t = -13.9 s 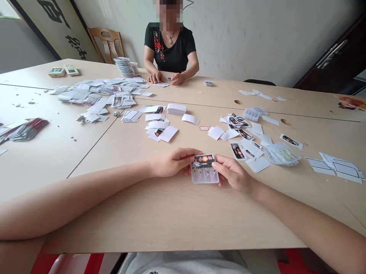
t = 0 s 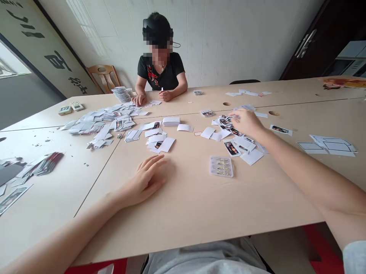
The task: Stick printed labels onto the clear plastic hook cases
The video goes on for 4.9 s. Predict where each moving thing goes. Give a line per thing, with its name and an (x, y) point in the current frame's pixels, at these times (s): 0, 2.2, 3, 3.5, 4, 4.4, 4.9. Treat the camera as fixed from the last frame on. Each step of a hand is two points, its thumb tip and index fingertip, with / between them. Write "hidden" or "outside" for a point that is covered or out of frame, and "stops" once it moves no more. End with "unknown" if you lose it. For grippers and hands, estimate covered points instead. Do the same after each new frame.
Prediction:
left hand: (162, 179)/(169, 162) (149, 177)/(159, 158) (146, 172)/(152, 157) (144, 153)/(133, 139) (150, 162)/(153, 160) (151, 172)/(158, 170) (155, 166)/(159, 155)
right hand: (229, 122)/(225, 119) (190, 226)/(197, 226) (227, 216)/(214, 229) (198, 204)/(195, 212) (202, 217)/(195, 226) (201, 222)/(191, 223) (212, 225)/(188, 227)

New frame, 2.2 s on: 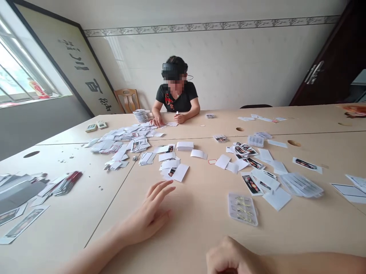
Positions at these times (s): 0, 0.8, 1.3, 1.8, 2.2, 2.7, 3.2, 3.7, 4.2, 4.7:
clear plastic hook case: (242, 209) (242, 209) (242, 209) (242, 209) (242, 209) (242, 209) (242, 209) (242, 209) (242, 209) (206, 177)
left hand: (165, 210)/(177, 189) (163, 204)/(170, 186) (160, 179)/(152, 164) (166, 190)/(169, 187) (167, 203)/(174, 200) (171, 195)/(175, 182) (179, 195)/(182, 189) (199, 189)/(198, 184) (199, 181)/(200, 184) (209, 200)/(215, 196)
right hand: outside outside (229, 267)/(221, 273) outside outside outside outside outside (290, 224)/(282, 223) (234, 194)/(216, 180)

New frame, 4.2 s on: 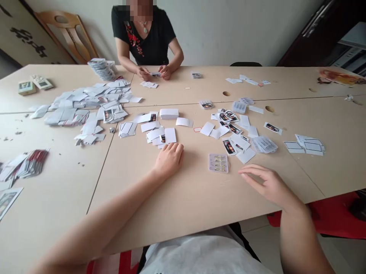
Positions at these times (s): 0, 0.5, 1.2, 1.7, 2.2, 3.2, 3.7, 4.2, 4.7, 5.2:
clear plastic hook case: (218, 163) (187, 148) (197, 164) (197, 165) (197, 166) (192, 169) stops
black printed label with white backing: hidden hidden (233, 128) (233, 127) (220, 132) (183, 146) (183, 149) (180, 147) stops
left hand: (181, 152)/(182, 154) (190, 167)/(195, 163) (190, 169)/(199, 163) (191, 169)/(199, 162) (190, 171)/(199, 164) (177, 148)/(177, 145) (178, 149)/(176, 149) (177, 150)/(174, 147) (181, 154)/(180, 147) (179, 152)/(180, 153)
right hand: (245, 177)/(239, 176) (210, 160)/(196, 151) (241, 127)/(241, 124) (234, 134)/(240, 128) unknown

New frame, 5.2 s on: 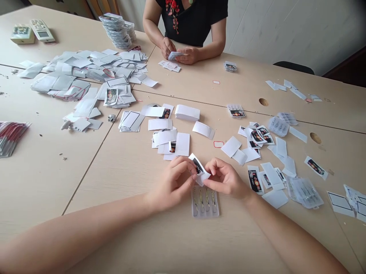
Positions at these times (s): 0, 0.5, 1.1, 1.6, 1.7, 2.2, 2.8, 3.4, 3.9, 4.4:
black printed label with white backing: (198, 168) (198, 168) (198, 172) (197, 175) (197, 174) (196, 173) (194, 172) (193, 168) (199, 180) (197, 174)
left hand: (195, 178)/(196, 179) (194, 177)/(194, 179) (194, 178)/(193, 181) (191, 171)/(190, 177) (190, 169)/(188, 176) (184, 162)/(183, 169) (180, 157)/(177, 163) (177, 153)/(174, 159) (186, 164)/(184, 170) (187, 158)/(185, 163)
right hand: (205, 184)/(216, 177) (204, 182)/(207, 180) (203, 182)/(210, 186) (204, 182)/(207, 187) (205, 182)/(208, 187) (207, 179)/(208, 185) (209, 179)/(210, 185) (212, 178)/(211, 183) (224, 185)/(212, 194) (208, 177)/(211, 186)

